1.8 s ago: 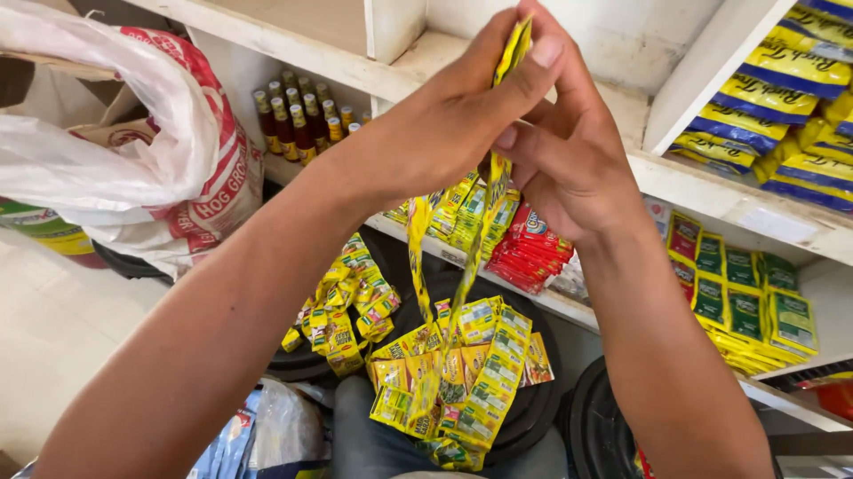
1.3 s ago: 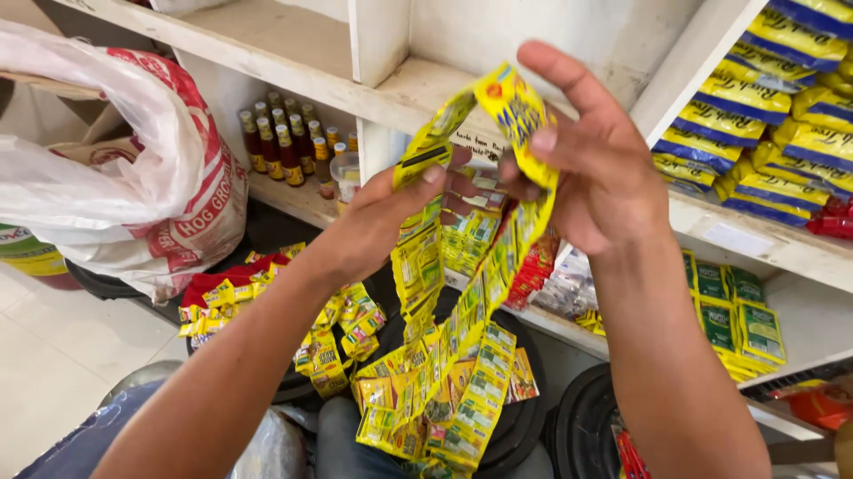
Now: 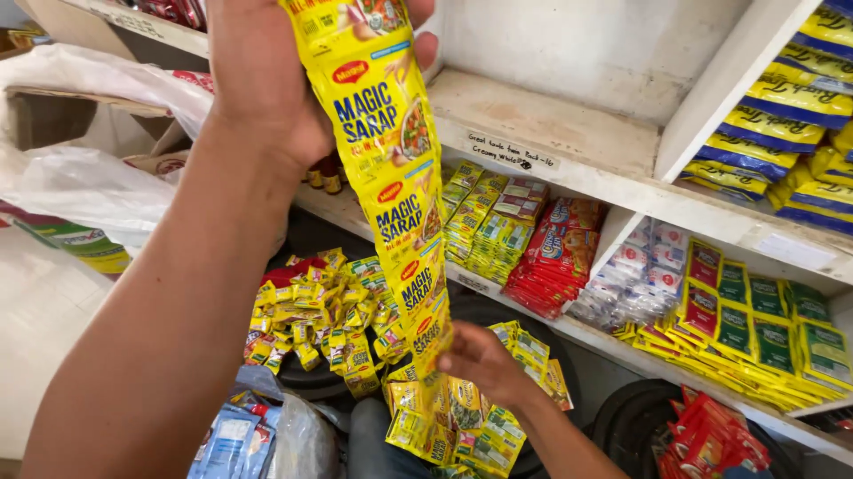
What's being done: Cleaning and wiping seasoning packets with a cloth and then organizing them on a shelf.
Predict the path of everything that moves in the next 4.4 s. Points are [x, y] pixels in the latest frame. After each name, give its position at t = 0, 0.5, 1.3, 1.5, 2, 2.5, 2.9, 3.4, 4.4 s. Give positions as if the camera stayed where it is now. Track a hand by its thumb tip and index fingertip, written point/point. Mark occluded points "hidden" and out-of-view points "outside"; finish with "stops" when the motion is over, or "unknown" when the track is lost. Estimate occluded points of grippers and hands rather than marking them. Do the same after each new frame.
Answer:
yellow Magic Sarap sachet strip: [389, 173] [394, 224] [464, 226] [473, 236] [476, 242] [462, 235] [472, 237] [466, 222] [406, 220]
left hand: outside [332, 31]/[399, 39] [481, 134]/[511, 132] [486, 141]/[518, 147] [500, 210]/[521, 147] [444, 153]/[469, 150] [402, 154]/[499, 184] [413, 131]/[495, 147] [298, 36]/[379, 37]
right hand: [438, 365]/[429, 345] [562, 316]/[537, 270] [522, 249]/[494, 224] [525, 233]/[521, 196] [505, 217]/[513, 200] [564, 243]/[547, 238] [553, 160]/[537, 171] [488, 199]/[491, 190] [468, 402]/[463, 384]

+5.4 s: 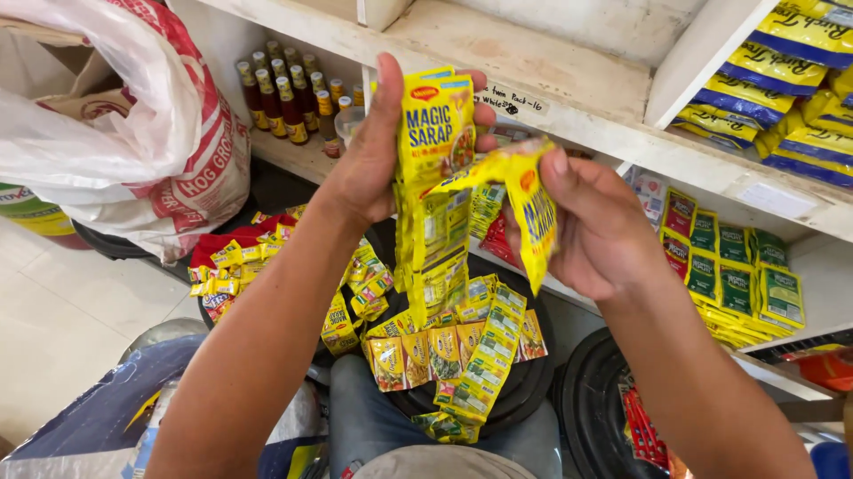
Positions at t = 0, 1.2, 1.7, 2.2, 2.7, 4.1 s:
yellow Magic Sarap sachet strip: [440, 193] [413, 268] [405, 360] [412, 359] [414, 356] [434, 307]
left hand: [375, 63]/[479, 77] [384, 206]/[400, 191] [360, 314]/[384, 298] [369, 311]/[382, 300] [377, 307]/[388, 297] [381, 303]/[375, 289]
right hand: [554, 162]/[512, 176] [452, 340]/[431, 314] [440, 408]/[428, 391] [447, 405]/[437, 389] [450, 403]/[442, 387] [491, 316]/[490, 296]

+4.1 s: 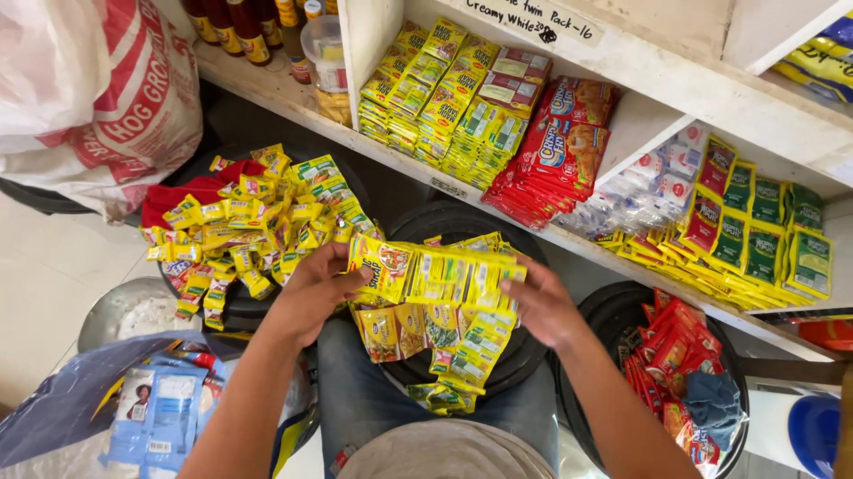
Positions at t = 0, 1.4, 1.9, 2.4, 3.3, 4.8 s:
yellow Magic Sarap sachet strip: [435, 277] [380, 29] [384, 30] [382, 29] [399, 26] hidden
left hand: [372, 275]/[364, 256] [394, 69]/[376, 66] [390, 73]/[379, 77] [375, 64]/[384, 89] [428, 94]/[412, 65] unknown

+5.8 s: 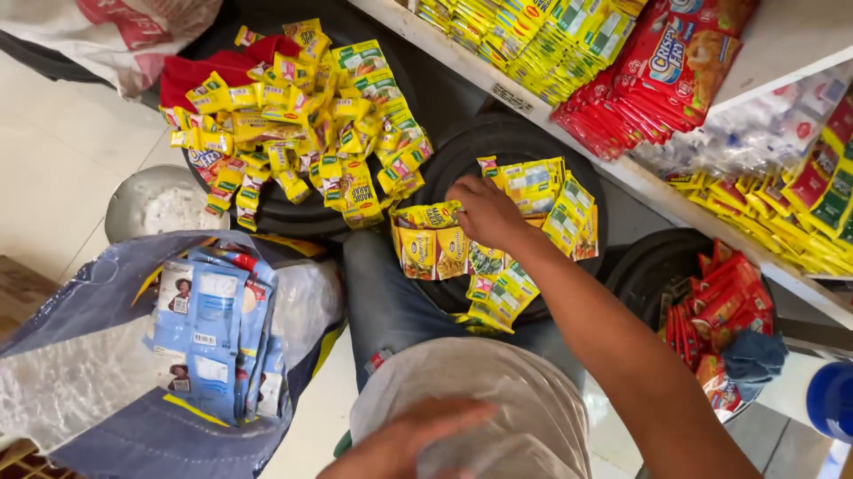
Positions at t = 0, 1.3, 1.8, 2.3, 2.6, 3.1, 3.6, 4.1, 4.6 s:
yellow Magic Sarap sachet strip: [429, 214] hidden hidden [563, 339] [529, 305] [524, 271] [524, 250] [525, 258] [513, 289]
blue cloth: [754, 357] [754, 357] [754, 357] [754, 357] [754, 357] [754, 357] [754, 357] [770, 366] [640, 335]
left hand: [468, 471]/[493, 414] [387, 190]/[389, 199] [434, 154]/[420, 113] [388, 156]/[359, 135] [403, 221]/[368, 212] [255, 206]/[296, 245] [362, 247]/[374, 217] [391, 259]/[399, 229] [503, 326]/[505, 298]

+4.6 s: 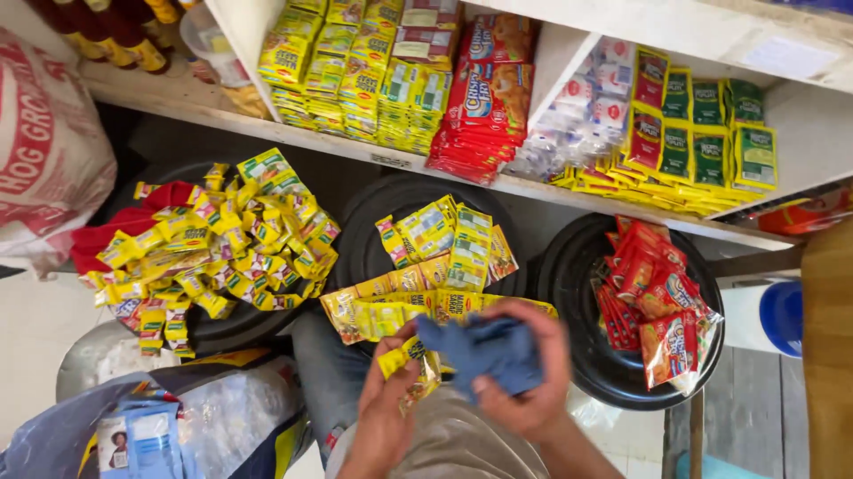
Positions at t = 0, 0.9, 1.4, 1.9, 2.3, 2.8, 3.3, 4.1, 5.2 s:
yellow Magic Sarap sachet strip: [407, 333] [382, 315] [372, 319] [423, 331] [374, 305] [362, 313] [374, 318] [338, 305] [348, 322]
blue cloth: [486, 353] [418, 318] [420, 337] [449, 275] [432, 324] [413, 331] [435, 301] [410, 334] [402, 310]
left hand: [410, 370]/[407, 341] [410, 357]/[407, 318] [389, 341]/[412, 305] [434, 375]/[418, 311] [380, 333]/[414, 337] [358, 336]/[398, 307] [355, 324]/[399, 290] [368, 345]/[397, 302] [322, 337]/[361, 287]
right hand: [487, 380]/[509, 307] [405, 325]/[412, 309] [408, 337]/[415, 319] [465, 296]/[458, 275] [416, 333]/[423, 311] [401, 329]/[406, 312] [426, 298]/[434, 286] [394, 336]/[402, 309] [385, 316]/[391, 297]

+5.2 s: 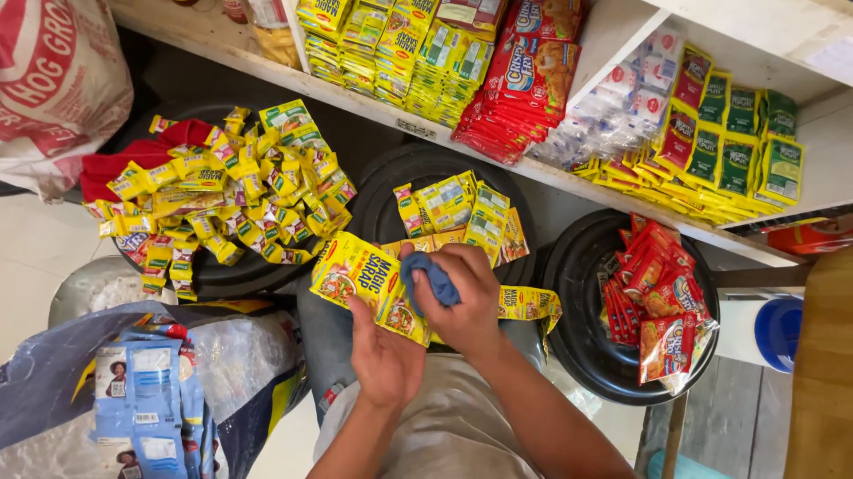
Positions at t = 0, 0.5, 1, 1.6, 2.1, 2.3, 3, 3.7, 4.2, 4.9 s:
yellow Magic Sarap sachet strip: [376, 286] [369, 270] [385, 288] [390, 300] [388, 286] [392, 299] [394, 291] [386, 291] [394, 293] [395, 291]
blue cloth: [429, 281] [401, 324] [470, 314] [444, 318] [411, 330] [429, 299] [426, 314] [470, 305] [433, 309] [429, 306]
left hand: [349, 297]/[391, 253] [341, 291]/[394, 248] [320, 267]/[366, 230] [375, 317]/[408, 266] [353, 324]/[398, 314] [356, 328]/[405, 266] [362, 327]/[411, 274] [354, 271]/[369, 227] [362, 307]/[407, 257] [359, 323]/[416, 285]
right hand: [413, 284]/[423, 266] [398, 322]/[406, 301] [460, 302]/[457, 287] [429, 315]/[431, 293] [400, 324]/[408, 304] [410, 299]/[422, 287] [410, 306]/[425, 298] [457, 295]/[460, 287] [415, 307]/[425, 284] [409, 307]/[413, 286]

